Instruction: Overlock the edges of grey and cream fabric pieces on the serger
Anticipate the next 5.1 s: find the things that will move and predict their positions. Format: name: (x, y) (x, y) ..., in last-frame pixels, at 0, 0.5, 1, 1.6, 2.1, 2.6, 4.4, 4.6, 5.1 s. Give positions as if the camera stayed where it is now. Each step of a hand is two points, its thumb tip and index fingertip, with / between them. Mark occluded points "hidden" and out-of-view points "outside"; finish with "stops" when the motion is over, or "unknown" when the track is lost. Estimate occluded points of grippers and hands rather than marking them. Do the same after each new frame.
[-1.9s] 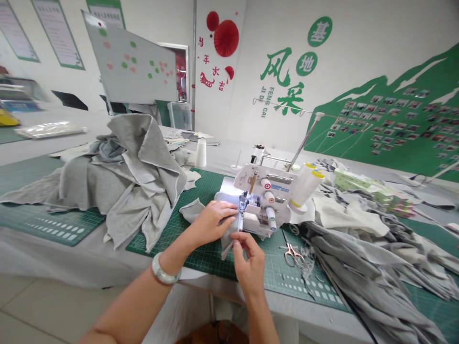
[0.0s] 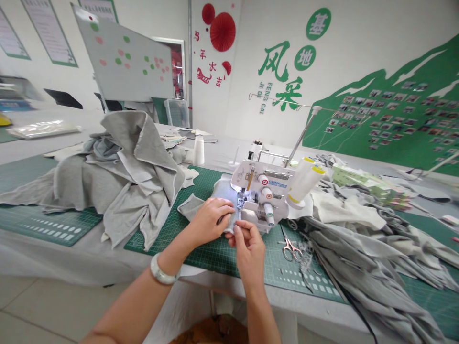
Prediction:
small grey fabric piece: (228, 218) (227, 211) (227, 212) (226, 212) (193, 227) (211, 252) (215, 240) (216, 241) (208, 253)
left hand: (230, 215)/(237, 214) (230, 210)/(237, 207) (231, 208)/(236, 207) (231, 211)/(231, 209) (228, 219)/(227, 217) (228, 215)/(228, 208) (244, 159)/(246, 164) (228, 183)/(230, 179) (230, 216)/(238, 212)
right hand: (236, 226)/(235, 224) (234, 227)/(232, 220) (231, 229)/(233, 217) (231, 229)/(234, 213) (225, 231)/(227, 211) (233, 229)/(235, 222) (235, 230)/(234, 217) (234, 231)/(234, 217) (224, 243)/(223, 227)

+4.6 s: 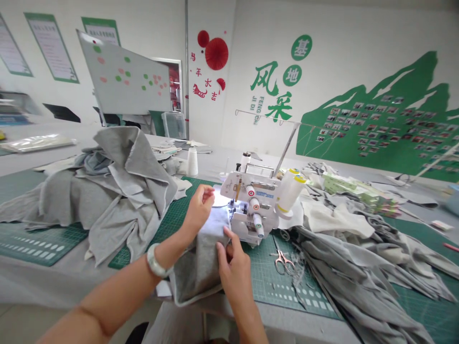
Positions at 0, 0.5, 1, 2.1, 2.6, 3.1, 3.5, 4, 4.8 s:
small grey fabric piece: (203, 254) (194, 268) (197, 271) (194, 265) (198, 257) (199, 257) (198, 260) (200, 263) (199, 264)
left hand: (217, 194)/(219, 190) (218, 228)/(226, 223) (220, 235)/(230, 232) (220, 235)/(224, 225) (226, 175)/(224, 181) (238, 178)/(239, 183) (215, 183)/(213, 181) (222, 228)/(227, 224) (222, 228)/(228, 222)
right hand: (222, 244)/(223, 228) (210, 257)/(211, 240) (223, 253)/(216, 246) (221, 248)/(223, 229) (219, 247)/(222, 229) (220, 248)/(222, 229) (219, 248)/(222, 229) (220, 255)/(223, 235) (217, 263)/(216, 246)

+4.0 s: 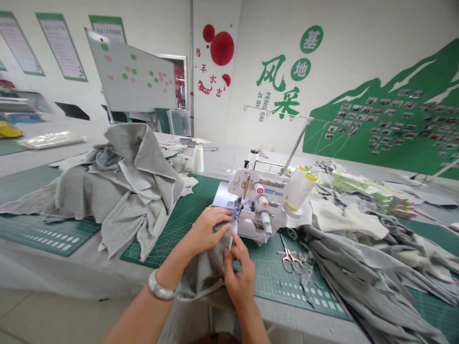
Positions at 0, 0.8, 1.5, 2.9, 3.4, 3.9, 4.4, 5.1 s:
small grey fabric piece: (208, 260) (207, 261) (210, 260) (215, 237) (215, 231) (216, 216) (217, 207) (217, 205)
right hand: (228, 253)/(231, 233) (224, 260)/(224, 243) (229, 255)/(222, 251) (228, 252)/(224, 246) (228, 251)/(224, 243) (228, 249)/(226, 237) (222, 249)/(225, 229) (224, 252)/(227, 230)

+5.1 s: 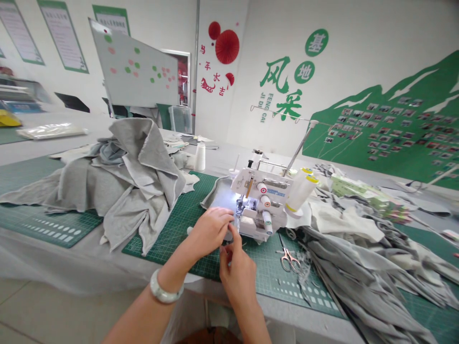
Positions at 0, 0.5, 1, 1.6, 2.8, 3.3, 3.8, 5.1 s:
small grey fabric piece: (220, 203) (221, 199) (221, 199) (218, 198) (219, 217) (219, 217) (218, 220) (213, 244)
left hand: (228, 223)/(236, 222) (227, 219)/(236, 216) (229, 222)/(235, 221) (229, 223)/(234, 221) (254, 173)/(253, 173) (252, 175)/(253, 174) unknown
right hand: (226, 248)/(229, 227) (225, 248)/(228, 226) (226, 245)/(231, 222) (229, 240)/(234, 219) (228, 243)/(233, 219) (230, 244)/(232, 220) (230, 244)/(232, 220) (232, 247)/(234, 227)

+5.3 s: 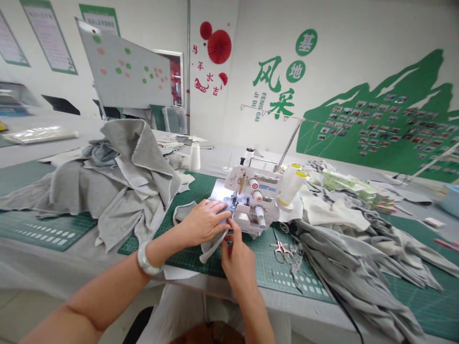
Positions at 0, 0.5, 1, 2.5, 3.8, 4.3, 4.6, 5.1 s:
small grey fabric piece: (208, 239) (207, 241) (214, 240) (212, 239) (213, 224) (214, 224) (213, 225) (211, 240)
left hand: (229, 226)/(231, 217) (226, 226)/(231, 215) (227, 226)/(235, 216) (220, 228)/(231, 224) (222, 175)/(223, 180) (244, 166)/(241, 167) (240, 173)/(238, 176) (225, 215)/(229, 214)
right hand: (226, 242)/(228, 221) (222, 243)/(217, 238) (222, 241)/(220, 246) (232, 222)/(225, 218) (230, 229)/(227, 223) (228, 232)/(226, 223) (227, 231)/(227, 224) (223, 233)/(227, 223)

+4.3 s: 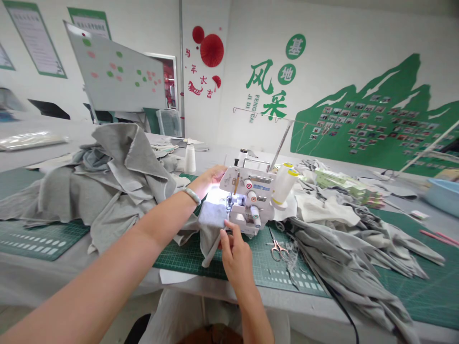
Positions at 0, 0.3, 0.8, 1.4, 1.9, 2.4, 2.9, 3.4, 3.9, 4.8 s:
small grey fabric piece: (210, 226) (209, 227) (207, 241) (208, 243) (208, 243) (207, 246) (207, 243) (209, 233) (209, 223) (209, 215)
left hand: (238, 167)/(236, 168) (234, 174)/(233, 177) (221, 216)/(225, 215) (221, 220)/(227, 218) (221, 220)/(227, 218) (221, 222)/(228, 219) (222, 220)/(228, 218) (219, 224)/(226, 222) (217, 226)/(227, 225) (213, 225)/(225, 222)
right hand: (224, 232)/(222, 224) (223, 232)/(223, 224) (219, 234)/(223, 224) (219, 234)/(222, 225) (219, 234)/(222, 224) (221, 236)/(223, 223) (220, 235)/(222, 223) (224, 234)/(220, 232) (222, 234)/(222, 234) (223, 229)/(224, 237)

